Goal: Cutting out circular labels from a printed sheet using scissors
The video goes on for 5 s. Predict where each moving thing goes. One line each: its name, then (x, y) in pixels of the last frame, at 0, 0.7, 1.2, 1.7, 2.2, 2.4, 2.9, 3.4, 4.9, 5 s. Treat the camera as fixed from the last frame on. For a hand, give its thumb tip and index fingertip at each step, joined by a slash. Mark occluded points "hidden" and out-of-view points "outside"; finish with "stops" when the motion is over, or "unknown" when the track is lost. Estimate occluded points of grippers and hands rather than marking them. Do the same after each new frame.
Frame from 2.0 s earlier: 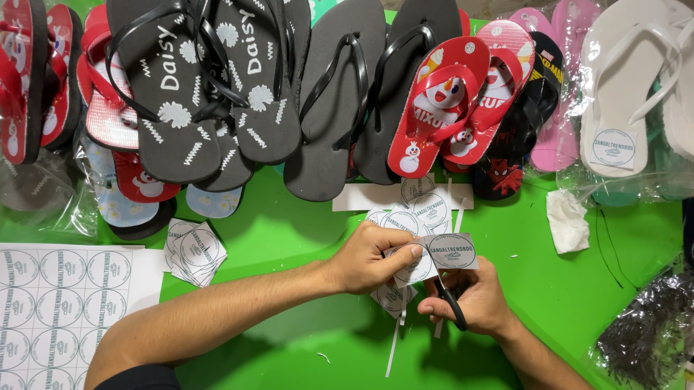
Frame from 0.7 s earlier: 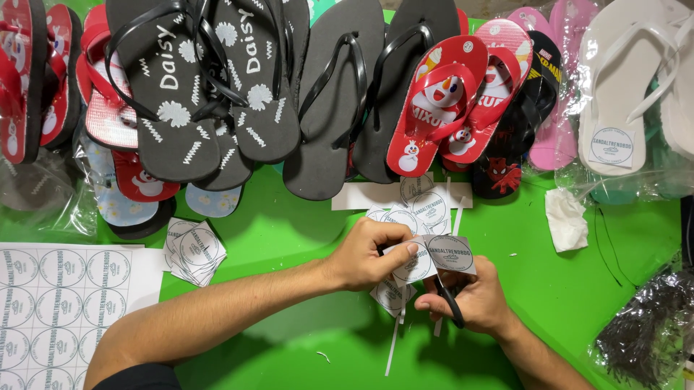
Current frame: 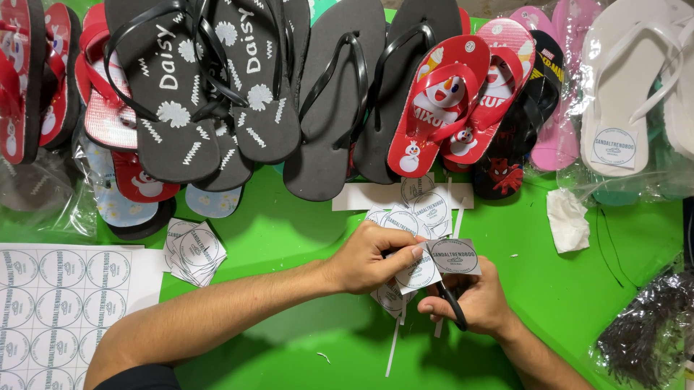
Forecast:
black-handled scissors: (447, 295) (446, 294) (447, 296) (448, 285) (444, 304) (451, 302) (517, 250) (512, 253) (501, 261) (501, 261)
stack of cut paper labels: (418, 271) (417, 270) (418, 271) (415, 269) (426, 276) (408, 246) (400, 249) (382, 258) (353, 248) (346, 253)
left hand: (420, 250)/(405, 266) (419, 249)/(399, 265) (420, 251)/(412, 265) (416, 247)/(386, 260) (423, 260)/(417, 267) (403, 233)/(401, 238) (409, 253)/(404, 242) (390, 261)/(376, 245) (357, 263)/(401, 227) (352, 263)/(394, 231)
right hand: (419, 308)/(426, 269) (419, 307)/(430, 282) (420, 307)/(427, 271) (427, 301)/(423, 242) (424, 330)/(430, 311) (441, 340)/(441, 287) (479, 269)/(516, 256) (491, 267)/(527, 277) (404, 246)/(434, 234) (403, 246)/(428, 224)

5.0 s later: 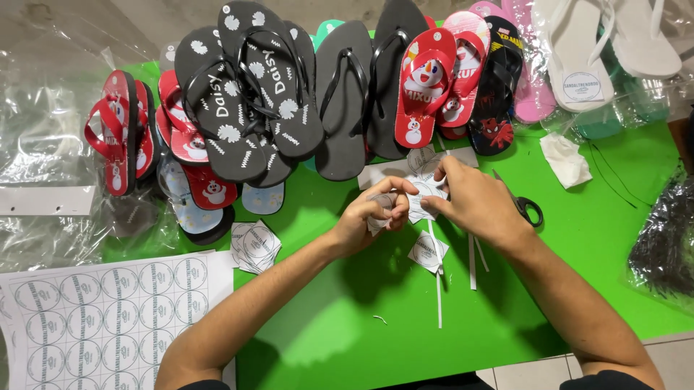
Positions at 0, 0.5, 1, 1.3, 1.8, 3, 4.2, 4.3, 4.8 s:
square paper label with round logo: (427, 251) (427, 251) (427, 251) (427, 251) hidden (411, 240) hidden hidden hidden
left hand: (386, 217)/(414, 188) (370, 201)/(404, 184) (367, 176)/(418, 188) (376, 181)/(412, 180) (379, 188)/(401, 184) (379, 193)/(398, 184) (381, 234)/(402, 191) (380, 236)/(401, 195) (384, 223)/(414, 201)
right hand: (425, 203)/(441, 180) (437, 196)/(425, 182) (396, 201)/(389, 196) (387, 201)/(398, 198) (378, 235)/(379, 191) (409, 253)/(408, 233) (385, 244)/(381, 216) (381, 250)/(380, 217) (437, 181)/(432, 152)

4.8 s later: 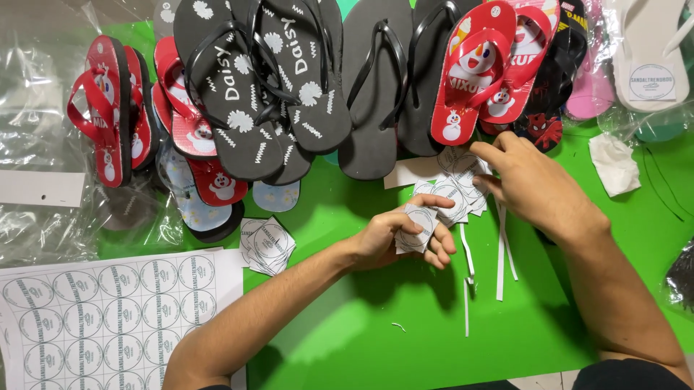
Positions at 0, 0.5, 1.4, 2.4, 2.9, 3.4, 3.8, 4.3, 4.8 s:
stack of cut paper labels: (415, 230) (405, 215) (402, 212) (404, 212) (401, 211) (405, 214) (407, 212) (408, 212) (417, 224)
left hand: (417, 234)/(451, 210) (414, 222)/(430, 202) (415, 201)/(430, 192) (420, 194)/(422, 197) (402, 176)/(423, 194) (411, 188)/(436, 183) (412, 184)/(437, 191) (417, 184)/(438, 199) (430, 194)/(454, 214)
right hand: (476, 185)/(472, 150) (496, 181)/(499, 176) (482, 212)/(481, 171) (472, 187)/(479, 185) (460, 196)/(471, 203) (425, 222)/(443, 209) (463, 174)/(476, 143) (478, 167)/(482, 164) (436, 225)/(426, 204)

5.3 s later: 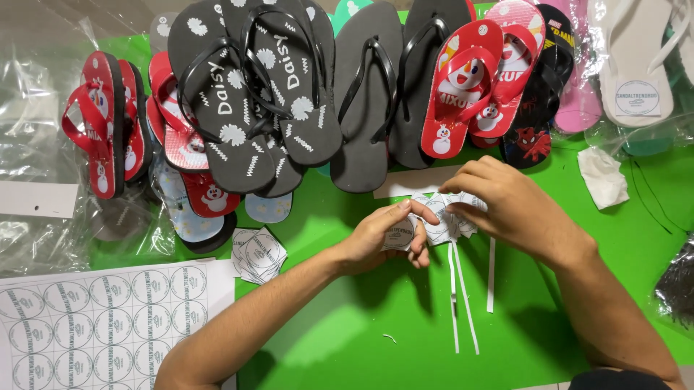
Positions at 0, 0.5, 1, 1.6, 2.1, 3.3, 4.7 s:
stack of cut paper labels: (398, 234) (395, 228) (397, 229) (402, 227) (397, 225) (403, 232) (394, 219)
left hand: (412, 203)/(433, 224) (404, 199)/(428, 213) (405, 196)/(432, 215) (415, 222)/(435, 218) (413, 247)/(411, 221) (407, 200)/(438, 210) (412, 226)/(418, 196)
right hand: (447, 212)/(442, 194) (449, 207)/(452, 195) (437, 224)/(437, 216) (439, 211)/(438, 197) (444, 241)/(449, 214) (409, 222)/(409, 207) (443, 211)/(445, 196)

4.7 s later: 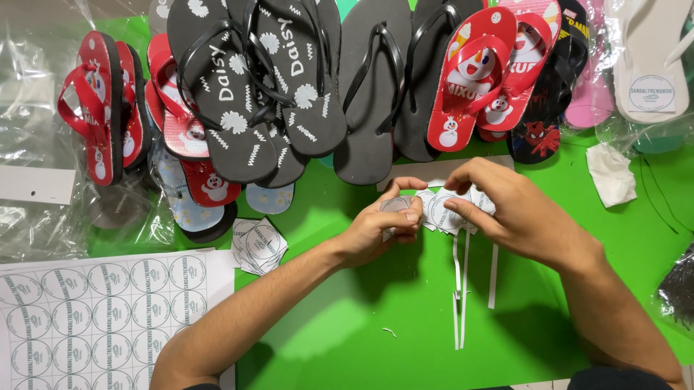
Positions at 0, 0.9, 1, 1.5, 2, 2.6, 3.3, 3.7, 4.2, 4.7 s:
stack of cut paper labels: (398, 213) (394, 216) (394, 216) (393, 215) (392, 215) (402, 227) (404, 232) (405, 227) stops
left hand: (416, 221)/(423, 190) (406, 195)/(426, 196) (406, 196)/(427, 195) (406, 196)/(425, 196) (410, 194)/(422, 201) (414, 194)/(434, 213) (404, 190)/(452, 214) (402, 192)/(442, 207) (398, 186)/(426, 200) (400, 186)/(424, 220)
right hand: (449, 206)/(451, 190) (447, 226)/(451, 195) (448, 227)/(449, 191) (453, 224)/(456, 194) (468, 200)/(461, 192) (443, 221)/(432, 210) (434, 198)/(431, 188) (416, 211)/(417, 201) (461, 229)/(454, 197) (461, 211)/(470, 203)

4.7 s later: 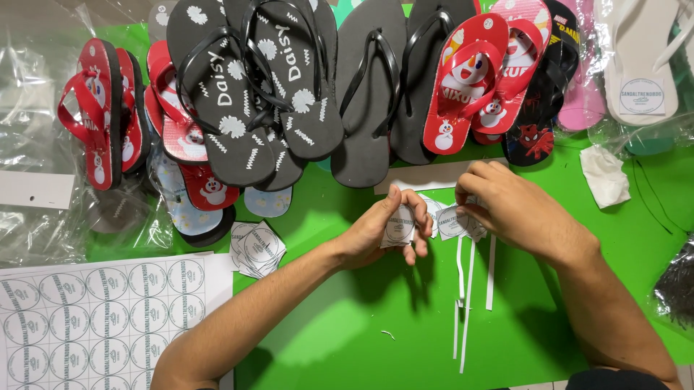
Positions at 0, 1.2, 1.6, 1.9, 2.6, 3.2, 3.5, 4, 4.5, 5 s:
left hand: (397, 187)/(421, 221) (405, 195)/(437, 210) (415, 206)/(434, 210) (419, 217)/(433, 211) (417, 211)/(434, 201) (409, 199)/(423, 213) (402, 194)/(435, 204) (395, 189)/(434, 194) (402, 195)/(425, 212) (399, 199)/(415, 221)
right hand: (458, 212)/(467, 204) (467, 225)/(454, 197) (464, 227)/(465, 213) (461, 226)/(459, 203) (463, 219)/(460, 202) (448, 212)/(459, 198) (412, 227)/(417, 217) (394, 242)/(404, 230) (439, 202)/(435, 199) (432, 239)/(444, 207)

